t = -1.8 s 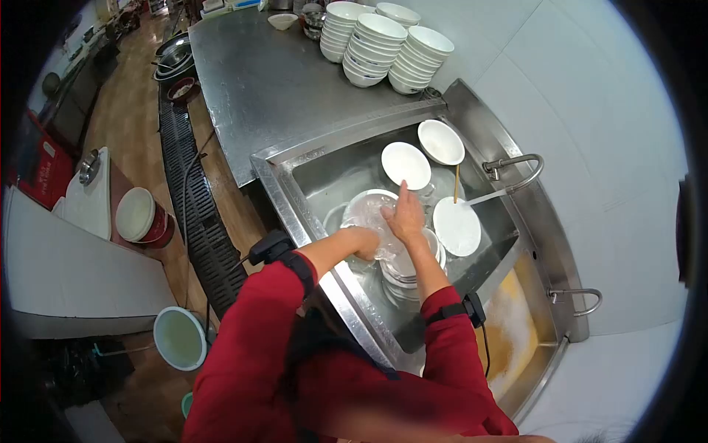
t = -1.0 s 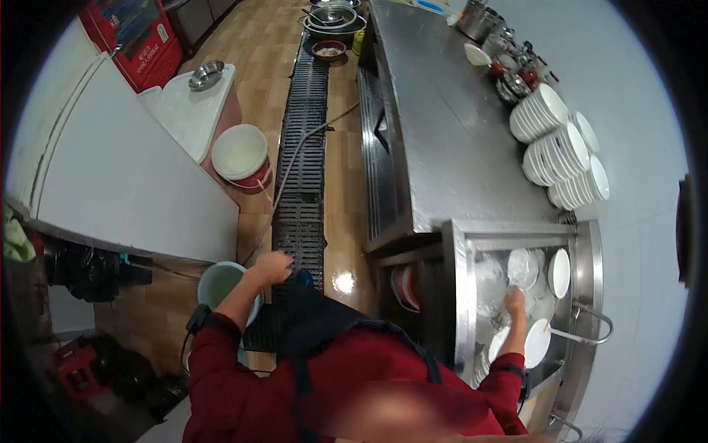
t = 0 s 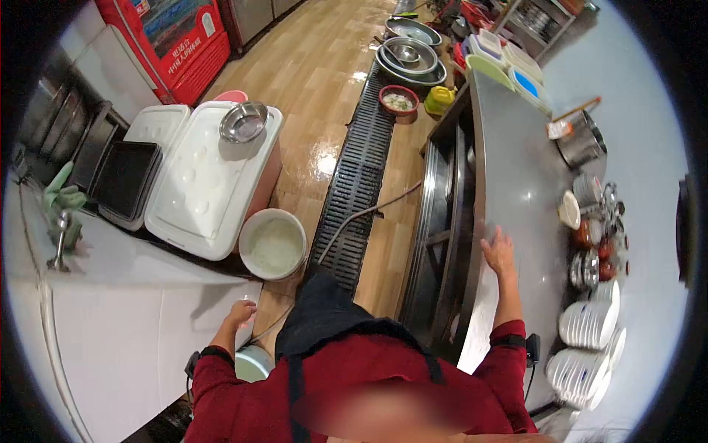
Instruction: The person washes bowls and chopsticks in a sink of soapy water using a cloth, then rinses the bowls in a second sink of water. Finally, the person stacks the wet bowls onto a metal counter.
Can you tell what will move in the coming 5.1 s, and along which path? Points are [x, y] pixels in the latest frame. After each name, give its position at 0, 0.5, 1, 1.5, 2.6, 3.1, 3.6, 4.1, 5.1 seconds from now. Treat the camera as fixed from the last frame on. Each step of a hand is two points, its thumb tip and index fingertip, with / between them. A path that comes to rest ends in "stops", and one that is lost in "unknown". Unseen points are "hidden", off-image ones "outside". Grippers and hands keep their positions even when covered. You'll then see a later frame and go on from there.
translucent water hose with nozzle: hidden hidden [374, 39] [374, 39] [374, 39] [374, 39] [402, 46] [396, 49] [392, 39]
left hand: [254, 313]/[256, 310] [283, 184]/[283, 186] [328, 66]/[329, 68] [285, 63]/[287, 66] [334, 7]/[334, 10] [353, 2]/[352, 4] [332, 10]/[329, 13] [336, 11]/[333, 15] outside/[369, 2]
right hand: [483, 243]/[499, 227] [483, 169]/[502, 169] [470, 115]/[477, 123] [403, 34]/[405, 36] [392, 19]/[393, 22] [391, 19]/[392, 22] [405, 30]/[411, 35] [402, 30]/[399, 32] [410, 18]/[404, 16]

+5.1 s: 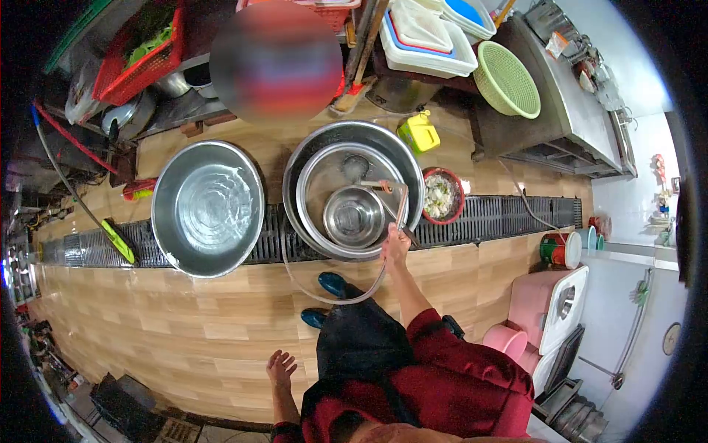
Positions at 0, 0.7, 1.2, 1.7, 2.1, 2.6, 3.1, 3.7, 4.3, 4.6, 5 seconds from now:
translucent water hose with nozzle: [393, 244] [374, 254] [359, 269] [359, 259] [359, 259] [359, 259] hidden hidden hidden hidden hidden
left hand: [277, 355]/[279, 351] [287, 344]/[286, 339] [284, 354]/[284, 347] [292, 362]/[290, 357] [392, 308]/[388, 304] [442, 231]/[439, 236] [567, 224]/[565, 224] [551, 180]/[549, 182] [628, 182]/[628, 182] [628, 168]/[628, 168] [632, 163]/[634, 162]
right hand: [393, 223]/[392, 241] [371, 235]/[371, 240] [359, 265]/[357, 268] [434, 335]/[434, 339] [492, 338]/[488, 337] [497, 345]/[495, 345] [524, 324]/[521, 324] [586, 254]/[583, 257] [575, 243]/[574, 245] [603, 225]/[601, 226] [608, 230]/[607, 233]

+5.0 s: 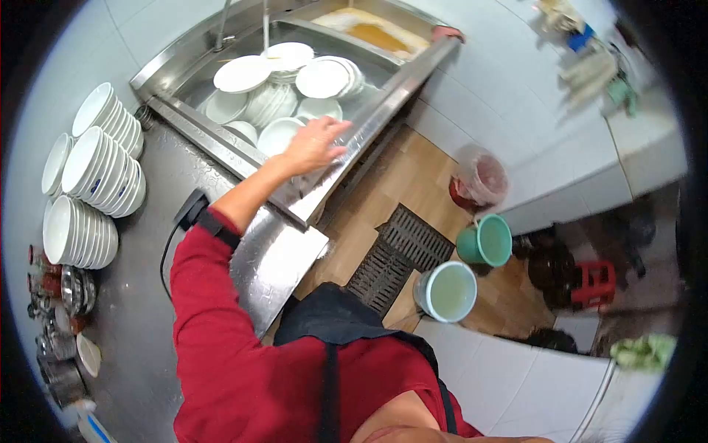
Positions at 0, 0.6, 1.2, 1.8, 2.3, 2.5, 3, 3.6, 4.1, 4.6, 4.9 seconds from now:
beige dishcloth: hidden [402, 55] [402, 55] [391, 46] [400, 45] [403, 44] [410, 44] [393, 36] [379, 46] [384, 42] [387, 34]
white ceramic bowl: hidden hidden hidden hidden hidden hidden [399, 40] [373, 39] [367, 55] [369, 38] [363, 24]
left hand: [340, 151]/[346, 126] [369, 137]/[361, 111] [328, 123]/[304, 121] [393, 35]/[382, 28] [374, 51]/[365, 49] [371, 59]/[365, 58] [389, 47]/[382, 49] [368, 37]/[359, 38] [351, 49]/[350, 53] [368, 40]/[357, 37] [368, 32]/[362, 33]
right hand: [416, 371]/[419, 374] [491, 194]/[489, 202] [401, 41]/[391, 33] [385, 40]/[379, 42] [392, 53]/[385, 52] [394, 53]/[388, 54] [399, 41]/[395, 40] [381, 32]/[379, 35] [382, 46]/[375, 48] [376, 43]/[369, 41] [376, 27]/[371, 29]

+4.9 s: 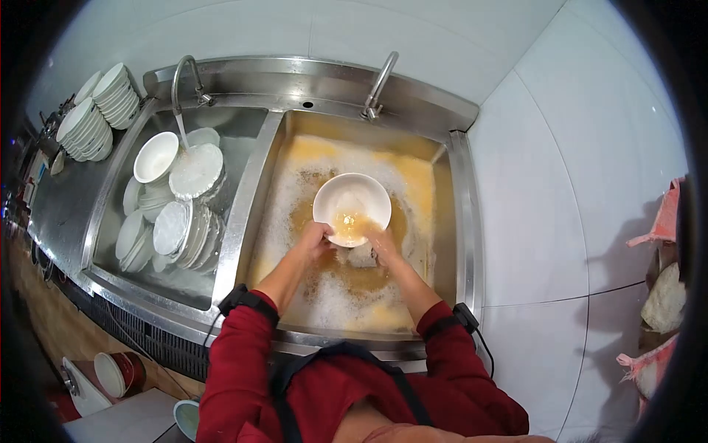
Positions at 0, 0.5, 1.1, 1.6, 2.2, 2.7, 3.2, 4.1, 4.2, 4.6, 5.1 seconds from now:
beige dishcloth: [361, 255] [377, 239] [355, 208] [380, 248] [406, 242] [390, 213] [403, 235] [395, 228] [397, 212] hidden hidden
white ceramic bowl: [352, 209] [337, 225] [348, 234] [346, 242] [160, 219] [139, 230] stops
left hand: [329, 227]/[331, 218] [320, 210]/[327, 206] [345, 230]/[346, 219] [337, 248]/[344, 237] [155, 213]/[152, 206] [225, 127]/[226, 130] [205, 98]/[213, 103] [244, 126]/[241, 121] [261, 150]/[261, 138] [274, 179]/[278, 165] [271, 175]/[275, 168]
right hand: [361, 230]/[361, 225] [379, 256]/[378, 245] [360, 210]/[356, 210] [369, 209]/[356, 216] [407, 227]/[405, 225] [389, 214]/[390, 207] [397, 237]/[397, 233] [400, 205]/[402, 204] [405, 194]/[409, 193] [388, 168]/[397, 166] [369, 191]/[375, 193]

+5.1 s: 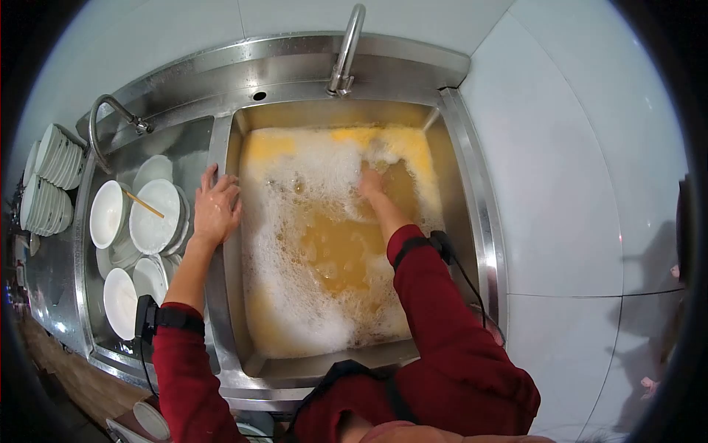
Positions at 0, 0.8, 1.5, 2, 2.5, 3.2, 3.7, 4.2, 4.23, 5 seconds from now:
beige dishcloth: hidden hidden [334, 218] [347, 260] [365, 230] [328, 216] [340, 231] [357, 303] [357, 309] hidden
white ceramic bowl: hidden [353, 245] [352, 246] [339, 198] [319, 216] [310, 227] [331, 259] [277, 209] [249, 200] [147, 211]
left hand: [235, 204]/[237, 193] [337, 246]/[331, 227] [330, 229]/[332, 235] [324, 222]/[322, 207] [281, 218]/[294, 216] [315, 234]/[323, 228] [332, 246]/[334, 238] [225, 247]/[223, 230] [197, 242]/[196, 224] [206, 195]/[198, 172]
right hand: [357, 176]/[363, 176] [394, 251]/[399, 243] [333, 241]/[334, 214] [353, 239]/[347, 235] [358, 246]/[367, 220] [329, 237]/[332, 226] [339, 241]/[340, 239] [340, 281]/[341, 284] [341, 280]/[342, 281] [351, 220]/[356, 215]

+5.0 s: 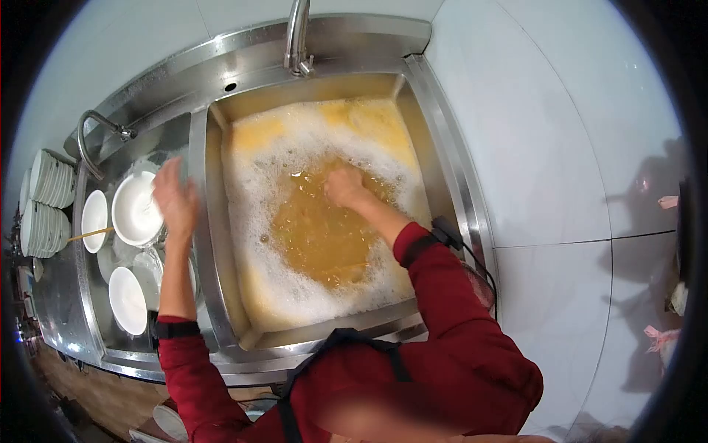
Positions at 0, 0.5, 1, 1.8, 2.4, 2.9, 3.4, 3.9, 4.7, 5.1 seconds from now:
beige dishcloth: hidden hidden [371, 288] [319, 261] [284, 237] [294, 240] [287, 243] [286, 197] [360, 197] [280, 232]
bunch of wooden chopsticks: hidden hidden [371, 239] [349, 238] [301, 253] [243, 244] [217, 235] [269, 257] [151, 307] [259, 216]
left hand: [188, 182]/[179, 162] [323, 205]/[307, 180] [354, 296]/[349, 288] [308, 234]/[312, 234] [271, 223]/[275, 228] [262, 252]/[268, 262] [236, 244]/[235, 238] [276, 263]/[277, 258] [175, 299]/[179, 293] [277, 241]/[284, 240]
right hand: [330, 190]/[334, 185] [378, 189]/[383, 185] [345, 207]/[344, 210] [322, 220]/[324, 220] [298, 217]/[298, 231] [294, 238]/[298, 220] [295, 233]/[280, 221] [279, 200]/[281, 184] [353, 192]/[355, 180] [287, 236]/[275, 226]

